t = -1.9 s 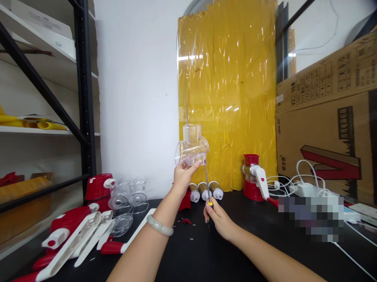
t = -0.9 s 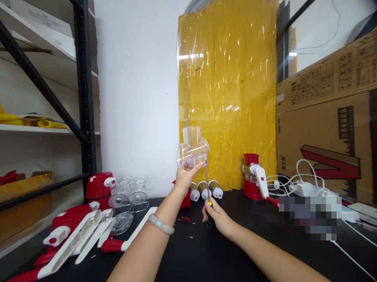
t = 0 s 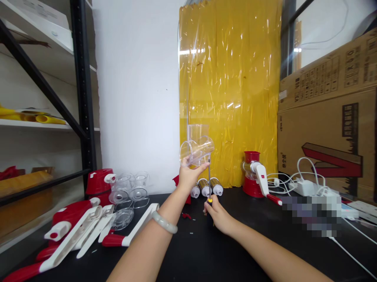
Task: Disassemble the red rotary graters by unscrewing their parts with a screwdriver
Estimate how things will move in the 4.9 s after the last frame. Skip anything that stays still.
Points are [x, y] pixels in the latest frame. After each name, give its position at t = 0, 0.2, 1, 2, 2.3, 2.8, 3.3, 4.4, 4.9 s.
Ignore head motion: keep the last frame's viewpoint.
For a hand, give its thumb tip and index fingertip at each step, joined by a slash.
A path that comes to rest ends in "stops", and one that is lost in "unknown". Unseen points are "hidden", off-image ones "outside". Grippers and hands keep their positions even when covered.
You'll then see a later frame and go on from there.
clear plastic grater housing: [197, 147] [198, 149] [196, 148] [181, 140] [191, 146] [191, 145] [196, 148] stops
black and yellow screwdriver: [210, 192] [210, 192] [209, 193] [201, 188] [204, 193] [204, 191] [207, 195] stops
left hand: [208, 164]/[196, 156] [211, 166]/[195, 157] [209, 165]/[193, 154] [190, 153]/[182, 150] [198, 159]/[191, 153] [198, 159]/[191, 153] [203, 164]/[195, 154] stops
right hand: [204, 202]/[208, 205] [204, 208]/[207, 204] [202, 214]/[204, 198] [200, 206]/[200, 196] [200, 206]/[201, 202] [201, 204]/[201, 202] [199, 208]/[205, 205] [204, 213]/[203, 197] [203, 215]/[200, 201]

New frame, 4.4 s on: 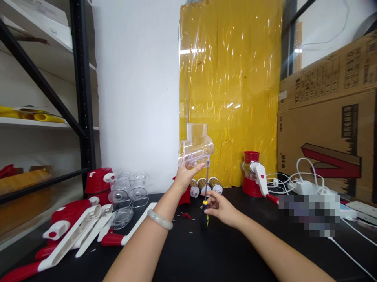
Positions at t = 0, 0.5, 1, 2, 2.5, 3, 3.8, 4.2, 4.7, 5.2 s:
clear plastic grater housing: [196, 147] [197, 147] [198, 146] [175, 150] [174, 153] [175, 154] [162, 150] [163, 150] [163, 147] [167, 142]
black and yellow screwdriver: [206, 193] [205, 193] [206, 193] [205, 187] [209, 178] [206, 177] [204, 176] [205, 175] [207, 177] [205, 182]
left hand: [203, 165]/[196, 153] [202, 164]/[198, 153] [203, 164]/[197, 153] [166, 149]/[181, 150] [168, 153]/[179, 151] [166, 155]/[178, 151] [168, 154]/[175, 150] [170, 154]/[176, 152] [173, 154]/[175, 152] [179, 153]/[176, 151]
right hand: [204, 212]/[203, 196] [203, 213]/[200, 200] [201, 216]/[200, 203] [210, 198]/[205, 188] [216, 189]/[208, 180] [218, 191]/[209, 178] [214, 191]/[208, 178] [215, 191]/[208, 177] [215, 190]/[208, 180] [210, 192]/[204, 190]

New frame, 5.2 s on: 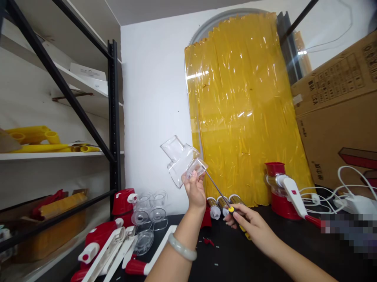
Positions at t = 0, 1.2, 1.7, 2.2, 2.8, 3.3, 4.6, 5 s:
clear plastic grater housing: [183, 161] [214, 163] stops
black and yellow screwdriver: [226, 201] [232, 216] [234, 216] [236, 216] stops
left hand: [195, 172]/[192, 169] [223, 181]/[214, 171] stops
right hand: [232, 213]/[226, 211] [231, 227]/[224, 215] [233, 236]/[228, 216] [237, 240]/[230, 207] [243, 251]/[229, 216] [243, 256]/[229, 212] [251, 264]/[234, 232] [244, 260]/[228, 224]

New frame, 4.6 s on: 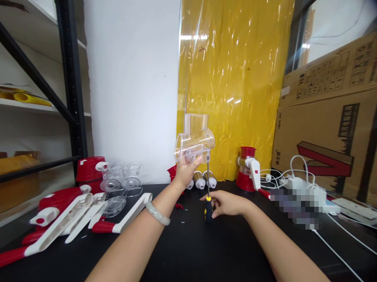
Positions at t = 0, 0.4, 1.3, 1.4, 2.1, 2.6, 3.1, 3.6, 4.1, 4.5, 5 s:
clear plastic grater housing: [194, 142] [195, 141] [195, 141] [195, 141] [195, 141] [194, 142] [194, 141] [194, 141] [189, 138] [172, 137] [178, 163]
black and yellow screwdriver: [208, 190] [207, 189] [207, 189] [208, 190] [206, 190] [206, 192] [206, 192] [204, 191] [204, 193] [229, 164] [222, 162]
left hand: [202, 157]/[194, 149] [201, 157]/[194, 148] [202, 157]/[194, 149] [201, 157]/[195, 149] [201, 156]/[193, 149] [200, 156]/[193, 149] [200, 156]/[192, 149] [200, 156]/[192, 149] [194, 152]/[186, 147] [178, 148]/[170, 147] [186, 177]/[177, 171]
right hand: [210, 223]/[201, 200] [205, 220]/[197, 194] [207, 223]/[199, 191] [209, 224]/[196, 195] [208, 224]/[197, 193] [207, 223]/[198, 195] [207, 223]/[194, 196] [204, 221]/[195, 196] [205, 219]/[199, 208] [222, 172]/[221, 176] [203, 178]/[209, 168]

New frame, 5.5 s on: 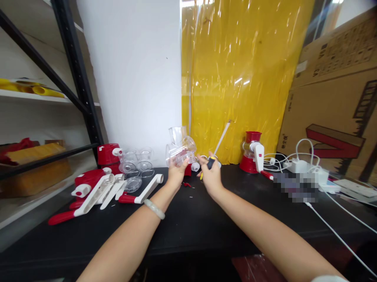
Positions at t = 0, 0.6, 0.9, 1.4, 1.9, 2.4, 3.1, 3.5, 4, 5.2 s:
clear plastic grater housing: [180, 148] [166, 139] [158, 137] [159, 137] [163, 136] [164, 135] [165, 134] [163, 133] [162, 131] [177, 130]
black and yellow screwdriver: [216, 150] [199, 163] [194, 168] [194, 171] [194, 171] [193, 172] [192, 174] [191, 175] [189, 176] [194, 174]
left hand: [186, 158]/[179, 155] [173, 150]/[166, 151] [165, 147]/[160, 148] [165, 147]/[161, 148] [170, 148]/[165, 148] [171, 148]/[165, 147] [172, 150]/[165, 146] [172, 149]/[164, 147] [172, 147]/[163, 144] [185, 145]/[177, 140]
right hand: [200, 163]/[206, 153] [202, 172]/[204, 180] [199, 176]/[203, 184] [198, 177]/[201, 185] [196, 177]/[199, 187] [195, 178]/[196, 189] [192, 181]/[192, 188] [193, 189]/[190, 187] [190, 190]/[189, 189] [197, 192]/[194, 182]

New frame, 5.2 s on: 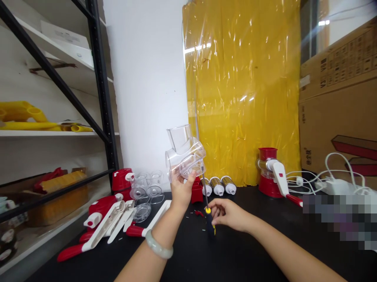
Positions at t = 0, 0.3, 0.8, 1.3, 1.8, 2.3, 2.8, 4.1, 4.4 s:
clear plastic grater housing: [185, 154] [191, 153] [193, 153] [191, 152] [191, 151] [201, 148] [198, 150] stops
black and yellow screwdriver: [207, 201] [209, 201] [210, 202] [210, 201] [209, 200] [212, 194] stops
left hand: [194, 170]/[185, 164] [199, 170]/[191, 163] [199, 171]/[190, 163] [197, 171]/[189, 163] [198, 169]/[188, 161] [209, 164]/[198, 156] [206, 166]/[195, 159] stops
right hand: [211, 225]/[207, 211] [212, 221]/[206, 206] [211, 226]/[208, 199] [211, 220]/[208, 212] [211, 218]/[208, 212] [209, 209]/[213, 204] [208, 212]/[205, 207] [209, 217]/[210, 195] [209, 216]/[209, 194]

